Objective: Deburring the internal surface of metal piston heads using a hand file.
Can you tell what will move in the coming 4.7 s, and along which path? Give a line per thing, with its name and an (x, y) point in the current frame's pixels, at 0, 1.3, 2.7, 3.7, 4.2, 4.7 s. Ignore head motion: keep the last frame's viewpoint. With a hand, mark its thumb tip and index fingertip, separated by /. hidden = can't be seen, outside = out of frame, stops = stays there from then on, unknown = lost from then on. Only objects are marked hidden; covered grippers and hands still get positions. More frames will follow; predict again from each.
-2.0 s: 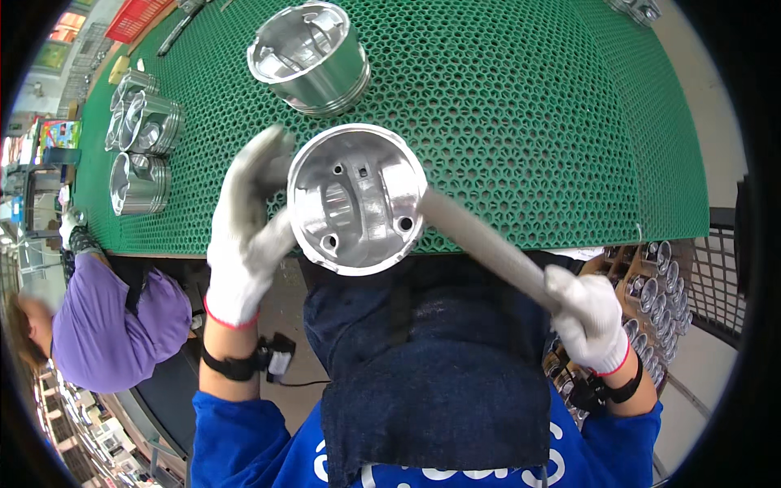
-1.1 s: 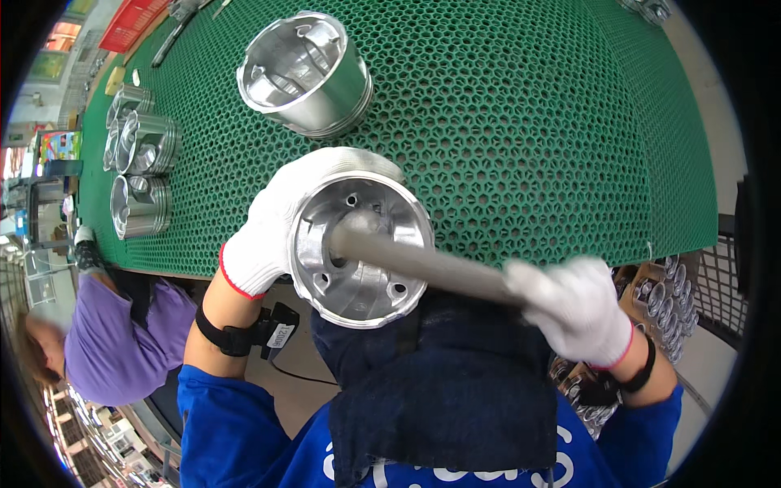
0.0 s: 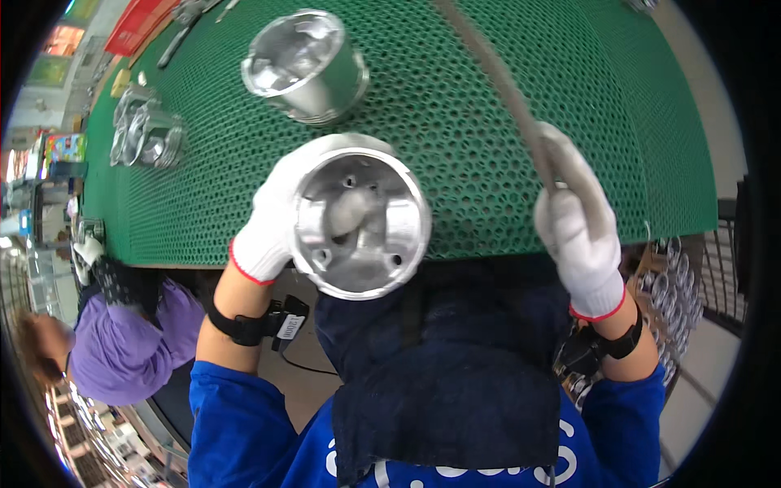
flat metal hand file: (510, 98) (507, 266) (479, 110) (403, 201) (483, 104) (483, 104)
silver metal piston: (360, 223) (134, 204) (134, 204) (134, 204) hidden hidden
silver metal piston: (305, 67) (378, 204) (353, 166) (380, 216) (378, 212) (390, 202)
left hand: (376, 197)/(378, 159) (343, 209)/(338, 153) (372, 260)/(264, 153) (391, 192)/(403, 154) (324, 213)/(335, 155) (368, 263)/(391, 228)
right hand: (559, 196)/(536, 132) (553, 323)/(542, 277) (545, 217)/(528, 159) (508, 256)/(470, 197) (623, 170)/(615, 123) (681, 372)/(689, 259)

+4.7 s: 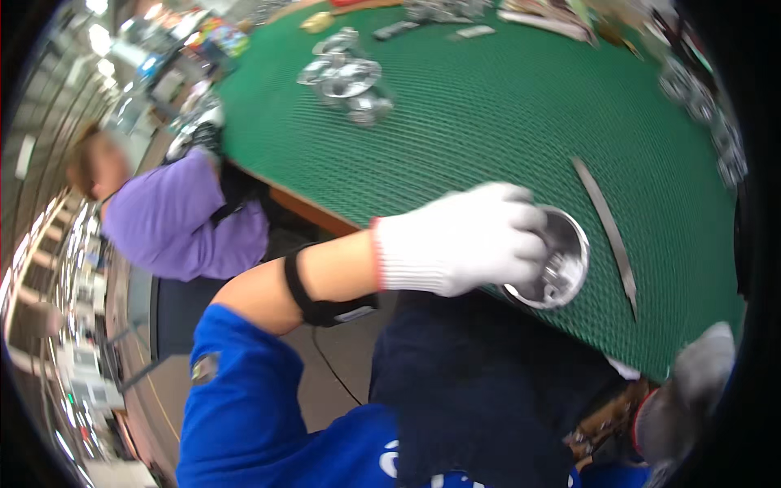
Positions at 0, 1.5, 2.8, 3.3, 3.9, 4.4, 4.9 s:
flat metal hand file: (610, 232) (610, 232) (610, 232) (610, 232) (610, 232) (610, 232) (597, 250)
silver metal piston: (545, 257) (313, 122) (304, 122) stops
silver metal piston: hidden hidden hidden hidden (683, 231) (517, 215) (521, 221)
silver metal piston: hidden hidden hidden hidden (693, 189) (512, 132) (512, 132)
left hand: (502, 290)/(529, 275) (340, 131)/(336, 118) (453, 263)/(463, 232) (468, 260)/(469, 228) (486, 246)/(485, 221) (447, 218)/(456, 201) (494, 229)/(506, 177)
right hand: (669, 407)/(685, 342) (593, 311)/(593, 287) unknown

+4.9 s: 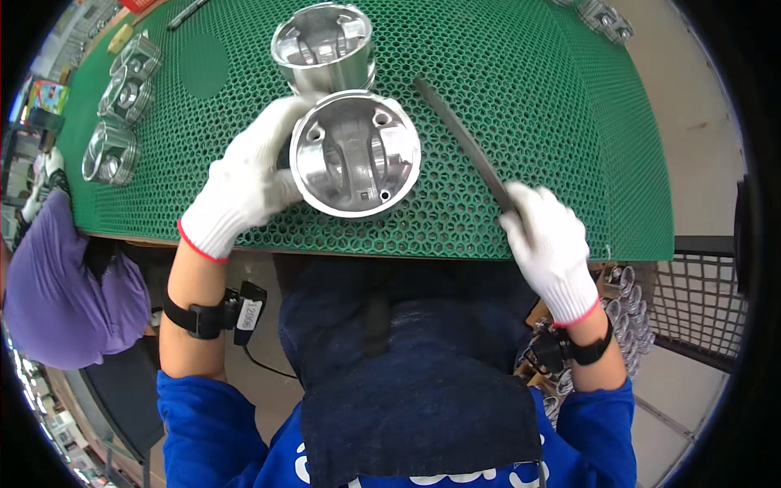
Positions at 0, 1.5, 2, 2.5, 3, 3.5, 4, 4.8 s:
flat metal hand file: (472, 150) (333, 174) (386, 129) (463, 160) (351, 182) (404, 236) (485, 112) (539, 124)
silver metal piston: (355, 154) (359, 217) (351, 227) (373, 174) (368, 202) (372, 217) (383, 215) (243, 161)
left hand: (328, 177)/(320, 109) (368, 194)/(377, 168) (369, 208)/(361, 162) (330, 230)/(281, 147) (368, 188)/(374, 151) (398, 200)/(400, 164) (360, 193)/(379, 130) (252, 210)/(232, 182)
right hand: (508, 221)/(510, 192) (452, 266)/(432, 209) (471, 213)/(454, 150) (519, 255)/(511, 204) (454, 266)/(434, 212) (489, 282)/(473, 234) (535, 195)/(518, 146) (556, 202)/(554, 159)

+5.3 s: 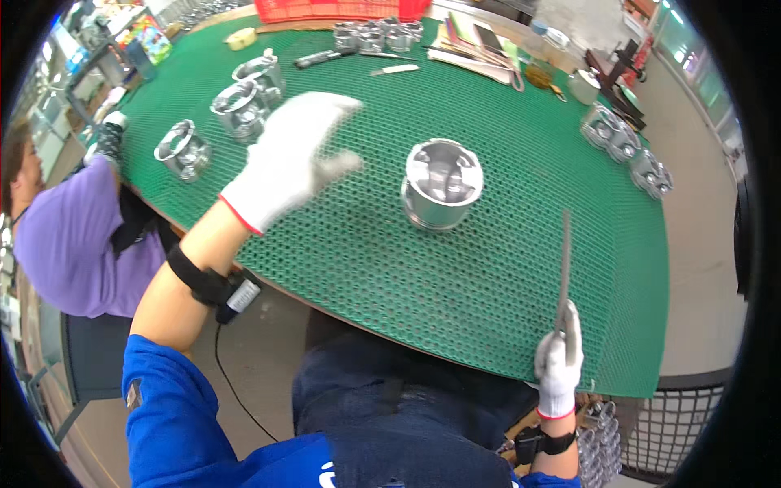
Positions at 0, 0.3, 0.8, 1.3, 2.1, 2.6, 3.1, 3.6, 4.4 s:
flat metal hand file: (565, 274) (559, 272) (480, 365) (427, 338) (451, 350) (423, 273) (519, 268) (463, 352) (451, 318)
silver metal piston: (442, 183) (449, 214) (424, 299) (428, 314) (433, 324) (435, 322) (471, 286) (434, 303) (455, 312)
left hand: (344, 160)/(345, 116) (435, 265)/(446, 242) (406, 296)/(416, 254) (430, 310)/(444, 274) (442, 315)/(450, 288) (446, 315)/(447, 284) (436, 351)/(403, 225) (414, 310)/(429, 255) (456, 310)/(462, 277)
right hand: (553, 339)/(562, 304) (548, 341)/(557, 302) (507, 415)/(513, 379) (476, 382)/(475, 346) (488, 385)/(492, 345) (479, 351)/(485, 307) (534, 351)/(537, 315) (495, 402)/(502, 365) (497, 367)/(502, 322)

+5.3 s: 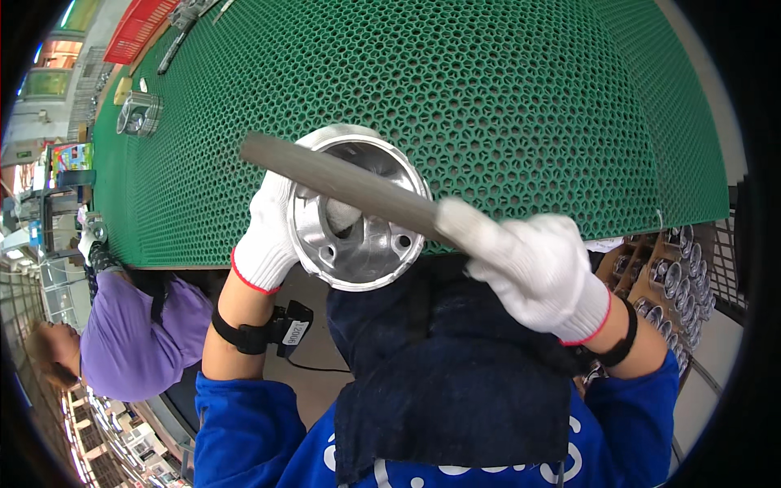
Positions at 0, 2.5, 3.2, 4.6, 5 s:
flat metal hand file: (360, 189) (550, 72) (550, 72) (555, 217) (361, 175)
silver metal piston: (359, 212) (131, 170) (131, 170) hidden hidden
silver metal piston: hidden hidden outside (354, 190) (352, 209)
silver metal piston: hidden hidden outside (315, 58) (315, 58)
left hand: (328, 175)/(350, 143) (302, 228)/(288, 185) (309, 212)/(293, 172) (361, 188)/(340, 132) (355, 210)/(344, 153)

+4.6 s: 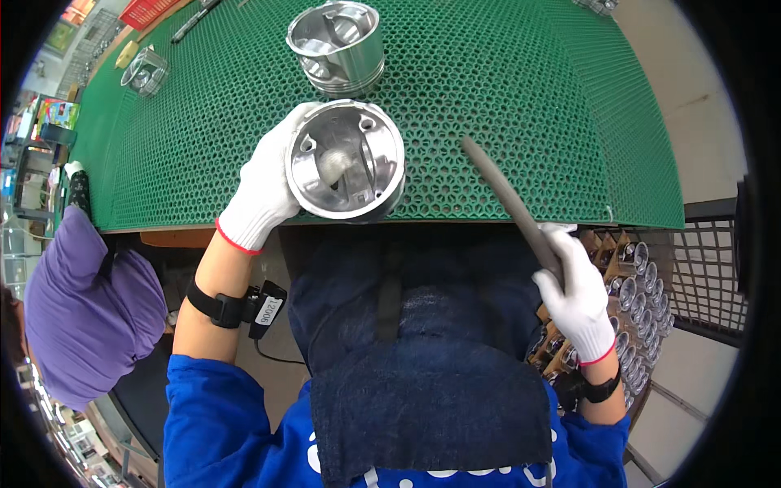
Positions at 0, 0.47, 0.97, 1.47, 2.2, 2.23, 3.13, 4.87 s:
flat metal hand file: (515, 207) (357, 144) (365, 212) (452, 105) (388, 164) (362, 148) (379, 65) hidden
silver metal piston: (345, 161) (347, 162) (335, 170) (319, 162) (371, 162) (365, 166) (369, 161) (171, 108)
left hand: (354, 157)/(342, 113) (349, 169)/(341, 131) (353, 189)/(368, 148) (334, 176)/(296, 115) (360, 175)/(351, 126) (363, 174)/(355, 130) (383, 170)/(387, 140) (303, 133)/(293, 59)
right hand: (539, 271)/(546, 224) (440, 237)/(419, 178) (454, 267)/(428, 218) (495, 187)/(479, 140) (466, 242)/(446, 187) (445, 224)/(421, 165) (431, 119)/(423, 64) unknown

